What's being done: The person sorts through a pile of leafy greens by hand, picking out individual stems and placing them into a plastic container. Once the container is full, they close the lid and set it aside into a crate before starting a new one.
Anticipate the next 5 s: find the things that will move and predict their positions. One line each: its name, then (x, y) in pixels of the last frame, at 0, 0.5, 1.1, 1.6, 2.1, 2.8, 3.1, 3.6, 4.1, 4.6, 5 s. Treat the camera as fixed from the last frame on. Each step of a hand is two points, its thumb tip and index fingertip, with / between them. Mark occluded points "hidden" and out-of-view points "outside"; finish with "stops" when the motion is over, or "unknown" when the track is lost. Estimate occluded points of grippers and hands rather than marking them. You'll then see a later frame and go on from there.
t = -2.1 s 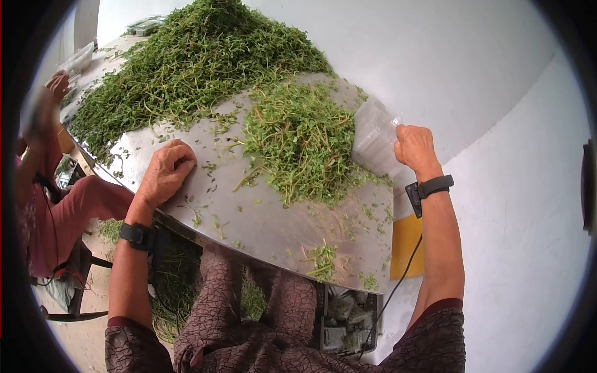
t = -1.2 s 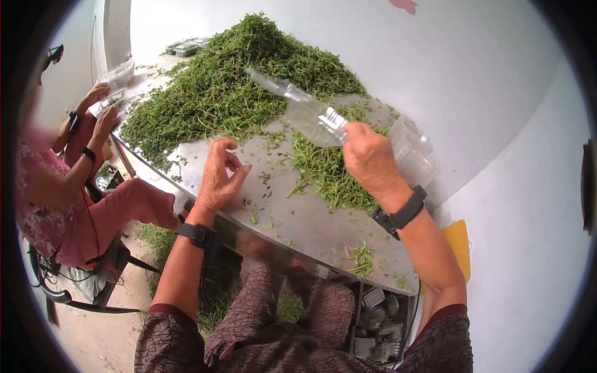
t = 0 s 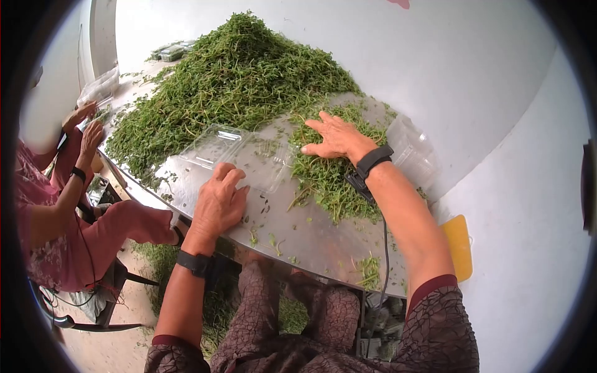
clear plastic clamshell container: (241, 157) (270, 172) stops
small pile of leafy greens: (337, 166) (354, 181) (378, 191) (369, 183) (373, 196) (381, 198) stops
left hand: (244, 191)/(242, 178) (243, 189)/(241, 178) (242, 191)/(243, 178) (243, 192)/(243, 177) (243, 193)/(245, 178) (272, 220)/(284, 194) (272, 219)/(280, 191) (257, 208)/(260, 185) (254, 208)/(255, 185) (249, 207)/(248, 185) (264, 210)/(269, 190)
right hand: (305, 152)/(311, 122) (343, 185)/(336, 162) (370, 162)/(376, 143) (344, 146)/(348, 123) (383, 163)/(370, 154) (411, 235)/(402, 208) (410, 253)/(412, 229) (398, 263)/(403, 247) (393, 266)/(396, 254) stops

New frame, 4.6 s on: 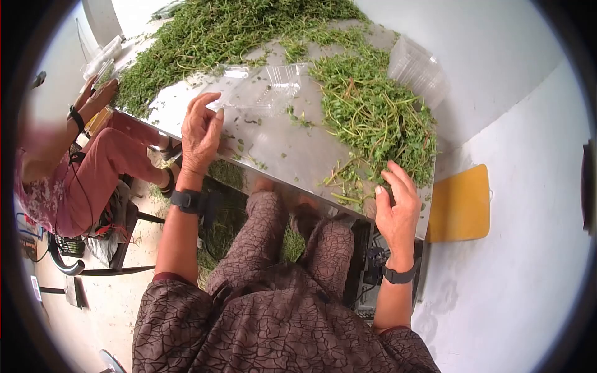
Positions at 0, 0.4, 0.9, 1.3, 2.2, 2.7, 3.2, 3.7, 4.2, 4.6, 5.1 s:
clear plastic clamshell container: (254, 89) (254, 89) (261, 95) (268, 99) (273, 101) (266, 98) (277, 101) stops
leafy sprig with a long stem: hidden hidden hidden hidden (385, 102) (337, 73) (289, 118) (289, 118) (298, 120) stops
left hand: (219, 115)/(218, 96) (232, 117)/(234, 95) (255, 123)/(264, 108) (262, 134)/(267, 115) (260, 140)/(269, 122) (261, 142)/(272, 125) (254, 137)/(256, 116) (279, 157)/(271, 123) (289, 152)/(278, 136) (295, 126)/(279, 130) (301, 144)/(296, 140)
right hand: (382, 191)/(385, 174) (382, 190)/(385, 174) (383, 189)/(385, 173) (390, 184)/(392, 170) (397, 101)/(399, 94) (345, 58)/(337, 61) (335, 141)/(331, 141) (325, 156)/(324, 152) stops

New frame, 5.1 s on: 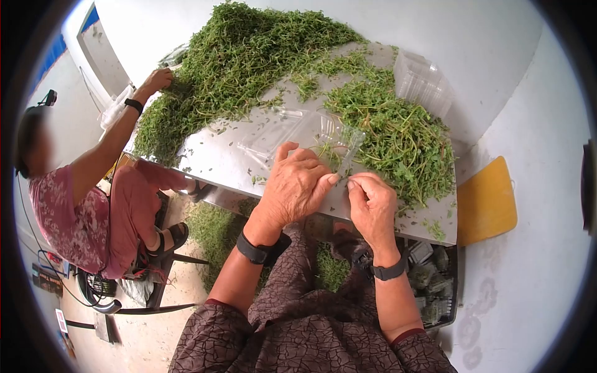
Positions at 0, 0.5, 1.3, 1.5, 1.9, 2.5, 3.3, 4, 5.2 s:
clear plastic clamshell container: (302, 140) (302, 140) (302, 140) (302, 140) (302, 140) (288, 136) (278, 137) (278, 137) (283, 144)
leafy sprig with a long stem: (327, 155) (323, 155) (316, 154) (316, 154) (316, 154) (307, 147) (300, 148) (300, 148) (302, 153)
small bunch of green stems: hidden hidden hidden hidden hidden hidden (415, 125) (404, 120) (329, 144)
left hand: (331, 176)/(326, 173) (344, 166)/(341, 149) (286, 166)/(290, 143) (289, 187)/(299, 161) (306, 187)/(312, 165) (297, 175)/(299, 157) (301, 179)/(297, 161) (302, 181)/(297, 164) (303, 183)/(295, 170)
right hand: (353, 184)/(353, 182) (353, 185)/(353, 182) (352, 185)/(352, 183) (352, 184)/(352, 183) (351, 185)/(350, 183) (353, 183)/(352, 180) (420, 125)/(421, 123) (410, 119)/(408, 111) (355, 146)/(354, 135)

